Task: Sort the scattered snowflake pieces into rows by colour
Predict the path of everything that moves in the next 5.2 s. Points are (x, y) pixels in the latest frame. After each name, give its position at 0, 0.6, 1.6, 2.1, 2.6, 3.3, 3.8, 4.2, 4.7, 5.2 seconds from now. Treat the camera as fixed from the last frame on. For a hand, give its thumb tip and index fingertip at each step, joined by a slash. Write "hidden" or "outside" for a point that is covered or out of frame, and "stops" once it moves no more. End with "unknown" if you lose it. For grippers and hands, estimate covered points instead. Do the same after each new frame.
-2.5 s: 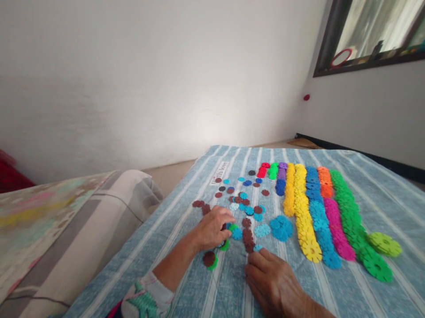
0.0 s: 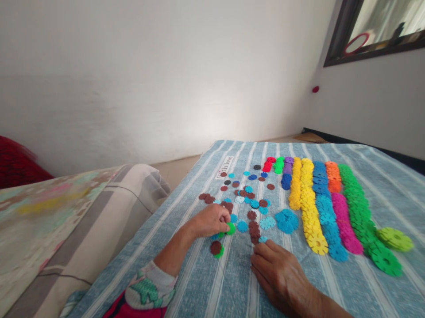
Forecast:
small green snowflake piece: (230, 229) (231, 230) (277, 166) (276, 166) (278, 171) stops
small green snowflake pieces: (219, 252) (219, 252) (219, 252) (219, 252) (219, 252) (219, 252) (219, 252) (219, 252) (219, 252) (211, 228)
left hand: (229, 231)/(228, 229) (228, 234)/(227, 231) (271, 170)/(274, 169) (272, 169)/(275, 171) (266, 173)/(266, 173) (214, 235)/(215, 234) (212, 237)/(217, 236) (215, 237)/(219, 234) (219, 253)/(218, 250) (213, 230)/(208, 228)

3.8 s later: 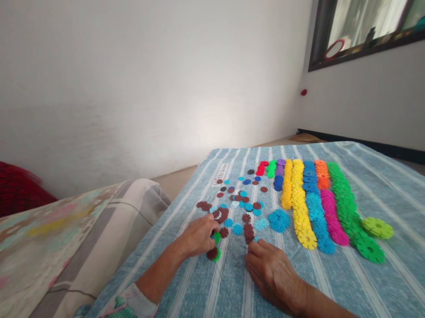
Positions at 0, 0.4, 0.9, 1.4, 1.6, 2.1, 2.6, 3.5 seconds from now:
small green snowflake pieces: (216, 255) (216, 255) (216, 257) (209, 235) (208, 233) stops
left hand: (210, 243)/(215, 242) (213, 242)/(216, 240) (216, 257)/(215, 254) (210, 236)/(206, 235) (207, 232)/(202, 232) (205, 229)/(201, 229) (211, 233)/(208, 234) (213, 232)/(209, 229)

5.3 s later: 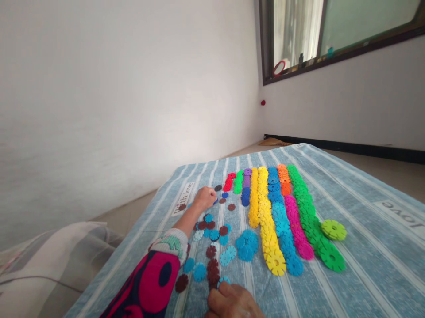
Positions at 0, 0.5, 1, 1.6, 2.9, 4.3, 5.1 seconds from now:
dark blue snowflake piece: (224, 195) hidden hidden hidden (238, 201) (246, 204) hidden
left hand: (215, 199)/(217, 200) (228, 197)/(224, 197) (215, 200)/(212, 199) (216, 204)/(216, 200) (235, 202)/(241, 198) (193, 209)/(196, 209) (215, 204)/(212, 203)

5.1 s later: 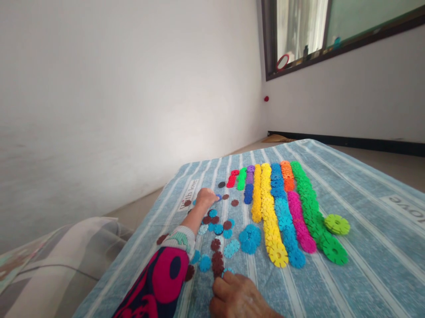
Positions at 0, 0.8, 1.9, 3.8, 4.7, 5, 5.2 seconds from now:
dark blue snowflake piece: (218, 197) (247, 199) (248, 202) hidden hidden hidden hidden
dark blue snowflake piece: hidden hidden (198, 207) (198, 207) (194, 214) (193, 213) (207, 205)
left hand: (219, 199)/(216, 199) (244, 200)/(245, 200) (210, 235)/(213, 231) (207, 190)/(207, 190) (199, 210)/(196, 213) (195, 209)/(193, 210) (207, 204)/(207, 206)
right hand: (208, 307)/(219, 316) (206, 306)/(220, 313) (219, 315)/outside (207, 297)/(222, 314) (218, 312)/outside (218, 311)/outside (217, 312)/(220, 317)

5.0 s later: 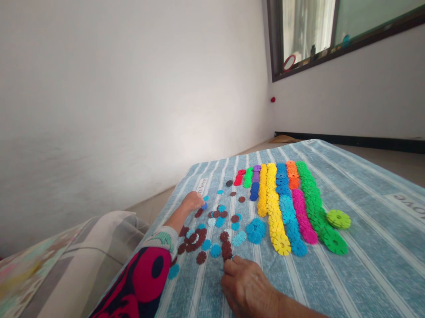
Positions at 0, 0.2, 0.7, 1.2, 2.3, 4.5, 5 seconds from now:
dark blue snowflake piece: (204, 206) (217, 199) (253, 196) (253, 201) stops
left hand: (206, 204)/(204, 204) (216, 199)/(216, 200) (251, 195)/(252, 197) (234, 206)/(235, 208) (183, 231)/(188, 232) (211, 189)/(212, 189) (180, 224)/(183, 225)
right hand: (227, 289)/(230, 295) (226, 290)/(229, 294) (225, 287)/(228, 293) (227, 290)/(230, 295) (230, 289)/(235, 303) unknown

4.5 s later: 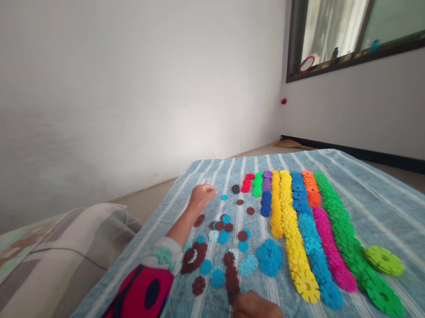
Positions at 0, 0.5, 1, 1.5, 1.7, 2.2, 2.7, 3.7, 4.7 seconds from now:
white snowflake piece: (193, 256) (193, 256) (193, 256) (193, 256) (193, 256) (194, 256) (193, 257) (191, 257) (193, 243)
left hand: (216, 193)/(216, 193) (175, 232)/(178, 233) (175, 232)/(177, 234) (197, 273)/(200, 251) (195, 274)/(199, 253) (193, 262)/(193, 255) (190, 261)/(194, 254) (190, 266)/(195, 255) (193, 245)/(189, 250)

